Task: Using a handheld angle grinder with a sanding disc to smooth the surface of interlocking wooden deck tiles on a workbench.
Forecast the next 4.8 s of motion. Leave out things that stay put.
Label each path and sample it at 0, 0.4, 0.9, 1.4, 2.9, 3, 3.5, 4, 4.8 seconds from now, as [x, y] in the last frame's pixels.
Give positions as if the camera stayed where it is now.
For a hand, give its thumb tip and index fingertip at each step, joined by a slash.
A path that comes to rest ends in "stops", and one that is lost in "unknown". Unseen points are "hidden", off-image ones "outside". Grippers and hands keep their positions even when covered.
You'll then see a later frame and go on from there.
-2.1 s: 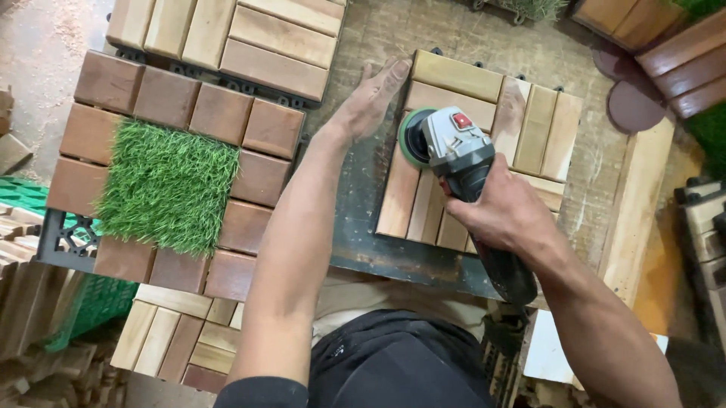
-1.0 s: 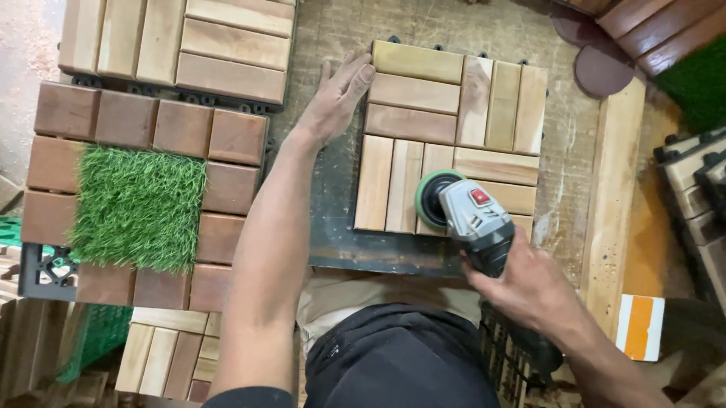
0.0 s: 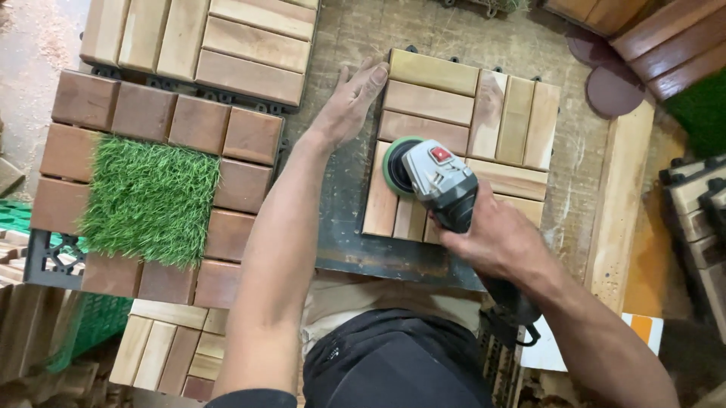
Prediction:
angle grinder with green sanding disc: [456, 207] [477, 189] [470, 248] [479, 161] [477, 217] [480, 241] [518, 188] [497, 247] [562, 290]
left hand: [380, 73]/[386, 64] [381, 78]/[385, 66] [388, 85]/[392, 68] [380, 80]/[386, 68] [383, 82]/[388, 69] [386, 85]/[387, 69] [397, 89]/[385, 66] [398, 91]/[386, 69] [416, 137]/[388, 82]
right hand: [440, 236]/[465, 179] [452, 212]/[481, 181] [447, 269]/[475, 214] [457, 183]/[479, 154] [454, 244]/[483, 177] [458, 263]/[489, 215] [499, 210]/[514, 174] [478, 276]/[507, 242] [528, 301]/[556, 298]

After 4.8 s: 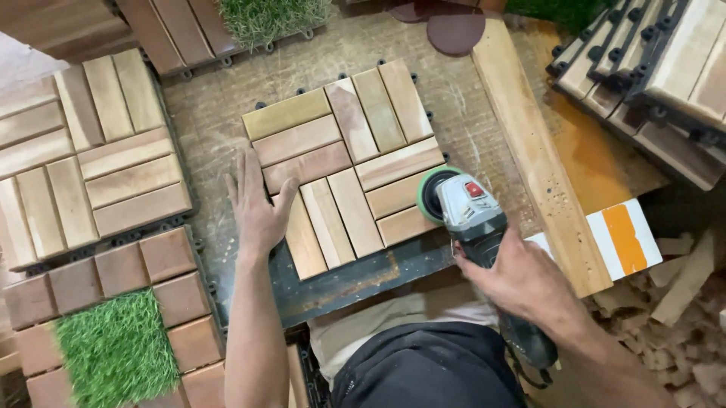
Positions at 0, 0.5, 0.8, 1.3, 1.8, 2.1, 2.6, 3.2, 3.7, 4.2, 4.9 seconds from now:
angle grinder with green sanding disc: [485, 246] [452, 265] [486, 216] [400, 210] [456, 155] [414, 166] [437, 152] [381, 152] [434, 101] [364, 107] [426, 78]
right hand: [455, 275]/[491, 253] [427, 278]/[461, 241] [455, 232]/[500, 208] [373, 238]/[414, 174] [430, 176]/[478, 138] [385, 190]/[433, 143] [412, 174]/[457, 139] [361, 178]/[401, 131] [405, 130]/[448, 99] [338, 139]/[377, 100] [397, 115]/[431, 97]

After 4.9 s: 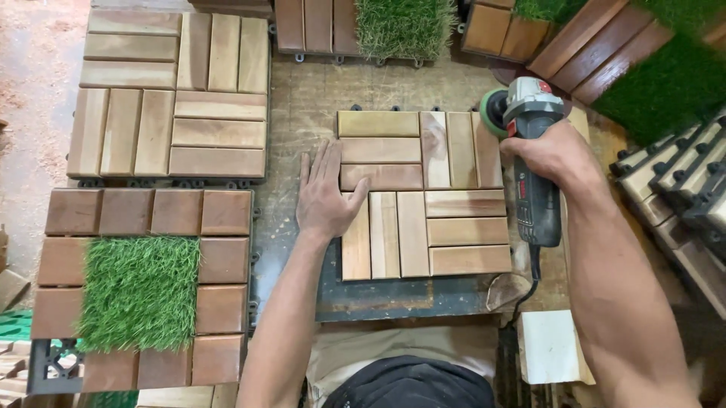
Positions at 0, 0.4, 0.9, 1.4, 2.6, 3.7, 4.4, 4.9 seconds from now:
angle grinder with green sanding disc: [533, 136] [462, 132] [397, 137] [386, 163] [418, 173] [488, 182] [392, 197] [432, 194]
left hand: [368, 183]/[341, 144] [370, 182]/[339, 144] [354, 182]/[332, 152] [345, 185]/[324, 159] [340, 180]/[320, 145] [330, 175]/[310, 144] [321, 178]/[301, 143] [330, 184]/[306, 143]
right hand: [497, 158]/[526, 153] [426, 153]/[469, 133] [375, 164]/[411, 133] [366, 186]/[403, 151] [395, 199]/[431, 169] [457, 195]/[489, 182] [373, 223]/[408, 187] [406, 218]/[446, 189]

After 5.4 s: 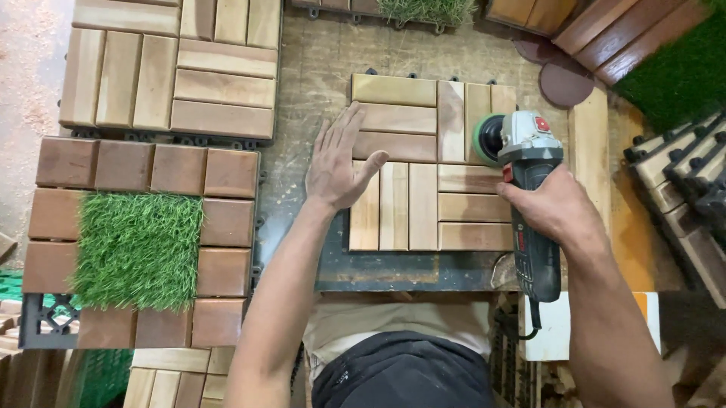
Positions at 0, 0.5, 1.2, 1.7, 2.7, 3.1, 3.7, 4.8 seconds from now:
angle grinder with green sanding disc: [532, 180] [446, 197] [423, 255] [416, 196] [446, 255] [440, 190] [465, 263] [503, 272]
left hand: [384, 155]/[364, 109] [356, 134]/[354, 100] [322, 120]/[343, 98] [308, 119]/[339, 98] [318, 122]/[340, 99] [337, 125]/[345, 101] [364, 139]/[356, 112] [403, 168]/[374, 130]
right hand: [502, 186]/[513, 182] [421, 222]/[462, 189] [403, 279]/[434, 221] [398, 219]/[432, 185] [430, 277]/[458, 232] [420, 210]/[459, 181] [448, 280]/[479, 242] [482, 297]/[515, 262]

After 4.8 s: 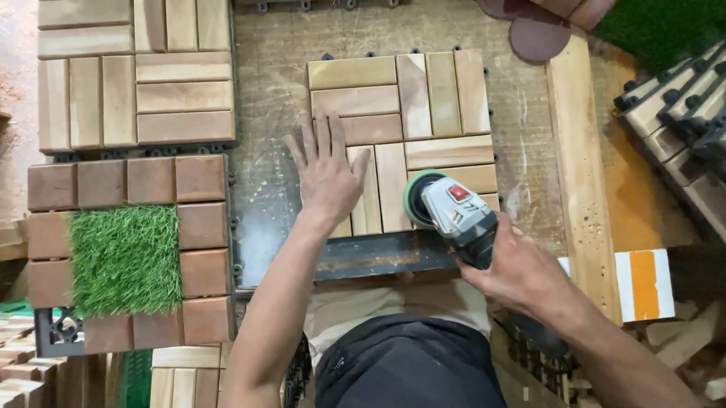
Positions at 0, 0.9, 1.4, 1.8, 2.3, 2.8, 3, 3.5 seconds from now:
angle grinder with green sanding disc: [479, 245] [466, 181] [493, 195] [549, 179] [514, 233] [450, 252] [425, 252] [392, 256]
left hand: [370, 151]/[336, 117] [423, 270]/[407, 214] [394, 247]/[363, 197] [419, 220]/[385, 162] [371, 178]/[347, 130] [341, 233]/[323, 194] [333, 252]/[317, 215] [282, 250]/[264, 218]
right hand: [456, 272]/[493, 233] [450, 198]/[488, 168] [473, 213]/[510, 187] [513, 188]/[556, 180] [481, 242]/[532, 213] [429, 268]/[465, 216] [409, 271]/[438, 218] [384, 279]/[402, 215]

